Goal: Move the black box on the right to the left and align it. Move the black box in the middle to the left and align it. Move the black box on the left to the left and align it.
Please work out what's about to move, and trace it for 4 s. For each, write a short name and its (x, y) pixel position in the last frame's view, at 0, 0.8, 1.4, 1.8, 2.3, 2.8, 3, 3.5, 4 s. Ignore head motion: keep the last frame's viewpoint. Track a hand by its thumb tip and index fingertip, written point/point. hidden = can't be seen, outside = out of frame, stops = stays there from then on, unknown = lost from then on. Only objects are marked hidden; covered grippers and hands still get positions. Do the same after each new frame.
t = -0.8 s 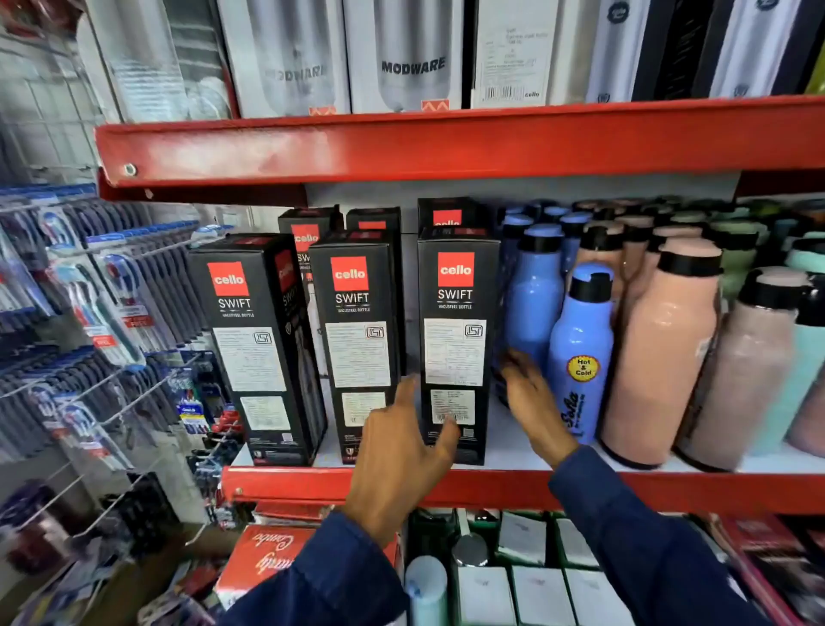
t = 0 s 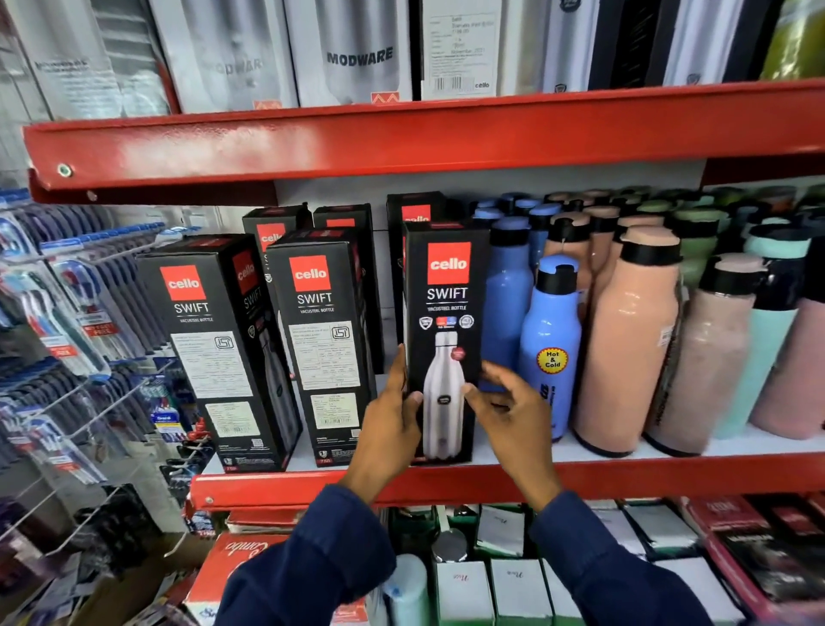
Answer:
black Cello Swift bottle box: (324, 346) (324, 346) (310, 340) (305, 324) (337, 350) (320, 349) stops
left hand: (418, 390)/(403, 339) (316, 406)/(295, 376) (340, 409)/(290, 346) (317, 410)/(267, 333) (310, 402)/(303, 352) (257, 421)/(268, 403) (223, 413)/(169, 374) (242, 402)/(173, 348) (197, 399)/(210, 344)
right hand: (466, 389)/(475, 361) (388, 422)/(380, 389) (362, 398)/(353, 368) (357, 395)/(378, 356) (358, 411)/(371, 384) (345, 411)/(341, 390) (266, 413)/(260, 380) (252, 399)/(249, 363) (248, 405)/(257, 381)

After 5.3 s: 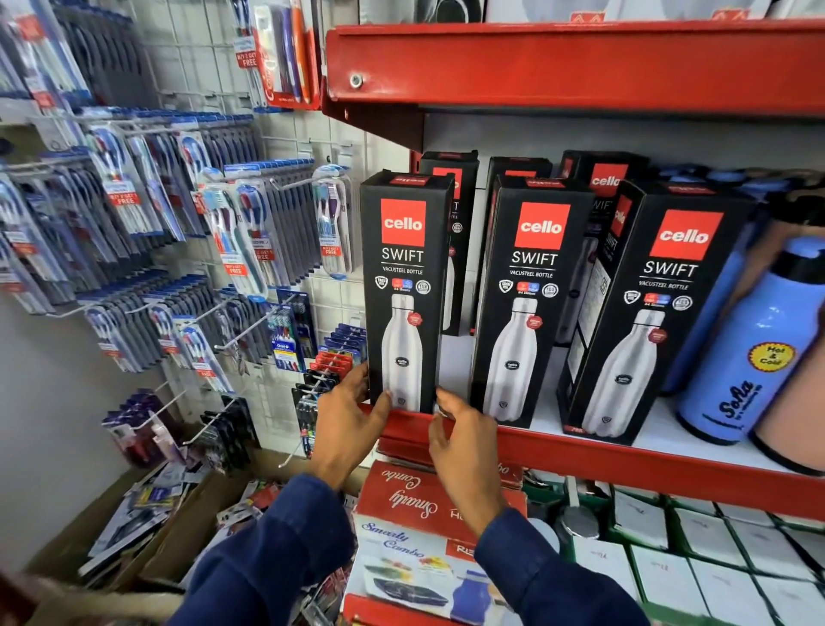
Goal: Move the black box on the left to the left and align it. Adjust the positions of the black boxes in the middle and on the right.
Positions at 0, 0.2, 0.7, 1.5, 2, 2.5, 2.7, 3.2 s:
left hand: (389, 392)/(376, 361) (373, 387)/(359, 351) (482, 416)/(457, 370) (476, 402)/(459, 373) (521, 409)/(528, 399) (609, 422)/(578, 375) (603, 421)/(585, 378) (591, 428)/(562, 384)
right hand: (437, 412)/(437, 382) (449, 418)/(446, 387) (533, 432)/(547, 405) (538, 428)/(535, 398) (616, 441)/(612, 428) (655, 432)/(660, 400) (650, 432)/(643, 400) (642, 438)/(634, 407)

